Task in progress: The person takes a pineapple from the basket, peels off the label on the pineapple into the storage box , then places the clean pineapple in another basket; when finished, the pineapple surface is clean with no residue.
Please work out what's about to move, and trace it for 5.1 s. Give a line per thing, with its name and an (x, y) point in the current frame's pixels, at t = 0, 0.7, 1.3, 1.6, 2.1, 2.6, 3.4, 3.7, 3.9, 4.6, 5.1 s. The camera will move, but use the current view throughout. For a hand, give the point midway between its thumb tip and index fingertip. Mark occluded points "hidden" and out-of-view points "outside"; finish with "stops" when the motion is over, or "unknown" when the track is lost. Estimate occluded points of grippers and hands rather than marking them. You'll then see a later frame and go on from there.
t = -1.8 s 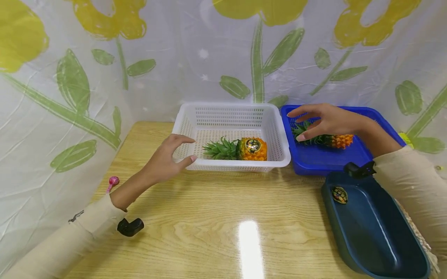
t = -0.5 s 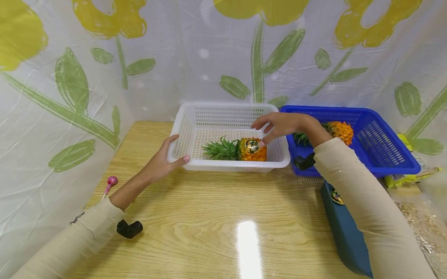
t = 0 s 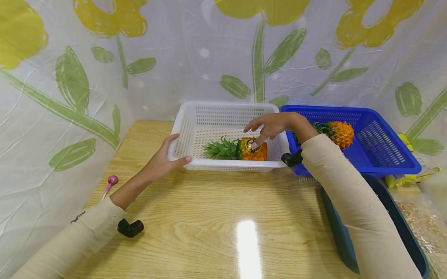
pineapple with green crown: (243, 150) (243, 150) (243, 150) (243, 150) (243, 150) (244, 149) (244, 146) (244, 146) (244, 146) (243, 147) (245, 141)
round black and gold label: (252, 145) (252, 145) (251, 142) (251, 141) (252, 143) (251, 142) (253, 136) (252, 136) (252, 136) (253, 136) (257, 130)
right hand: (242, 139) (239, 145) (238, 147) (237, 147) (236, 147) (236, 148) (240, 143) (240, 144) (240, 144) (240, 144) (243, 137)

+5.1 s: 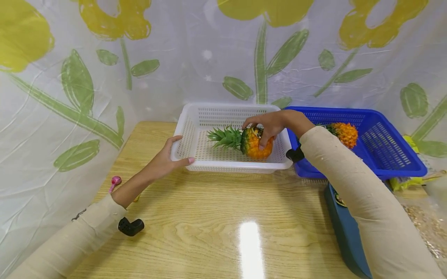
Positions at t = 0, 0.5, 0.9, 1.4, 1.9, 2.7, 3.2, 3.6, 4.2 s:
pineapple with green crown: (247, 142) (253, 136) (261, 137) (265, 152) (269, 185) (259, 209) (256, 210) stops
round black and gold label: (259, 132) (268, 125) (277, 127) (286, 140) (290, 172) (277, 201) (272, 202) (268, 202) (268, 200)
right hand: (245, 139) (251, 132) (260, 133) (268, 149) (272, 181) (263, 208) (258, 207) (253, 207) (253, 204)

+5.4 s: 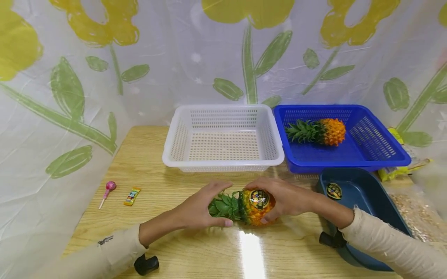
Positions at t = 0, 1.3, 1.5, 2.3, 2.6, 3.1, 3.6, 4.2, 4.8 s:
round black and gold label: (259, 199) (257, 203) (257, 204) (258, 205) (258, 205) (259, 204) (260, 196) (278, 196) (306, 194)
right hand: (246, 203) (250, 198) (250, 199) (251, 199) (253, 199) (254, 198) (258, 196) (272, 192) (299, 188)

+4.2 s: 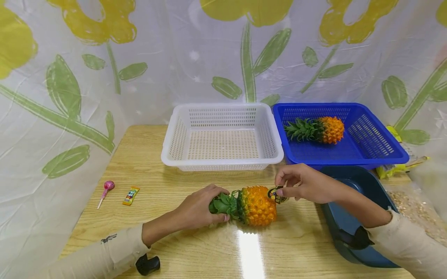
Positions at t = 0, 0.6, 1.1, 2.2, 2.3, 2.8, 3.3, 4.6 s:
round black and gold label: (277, 195) (305, 192) (321, 196) (340, 211) (339, 212) stops
right hand: (271, 190) (298, 186) (312, 188) (329, 203) (328, 204) (328, 204) (331, 199) (299, 184)

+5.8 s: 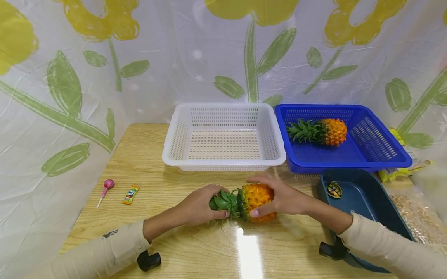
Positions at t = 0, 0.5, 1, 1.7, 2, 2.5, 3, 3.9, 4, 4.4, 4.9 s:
pineapple with green crown: (245, 203) (245, 203) (245, 202) (266, 195) (279, 186) (298, 173) (310, 150) (332, 133) (333, 134) (336, 136) (336, 140)
left hand: (224, 203) (224, 203) (224, 202) (217, 182) (209, 166) (203, 156) (205, 163) (204, 166) stops
right hand: (243, 194) (239, 196) (240, 195) (261, 188) (277, 180) (294, 166) (306, 149) (328, 129) (330, 129) (334, 130) (329, 134)

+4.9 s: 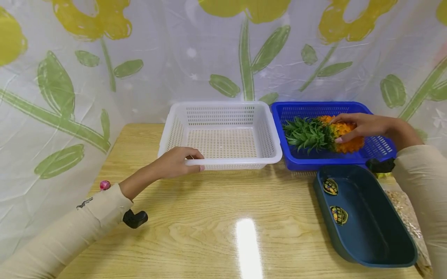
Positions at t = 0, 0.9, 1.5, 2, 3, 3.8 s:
pineapple with green crown: (332, 137) (330, 142) (330, 146) stops
right hand: (325, 131) (323, 136) (322, 140) stops

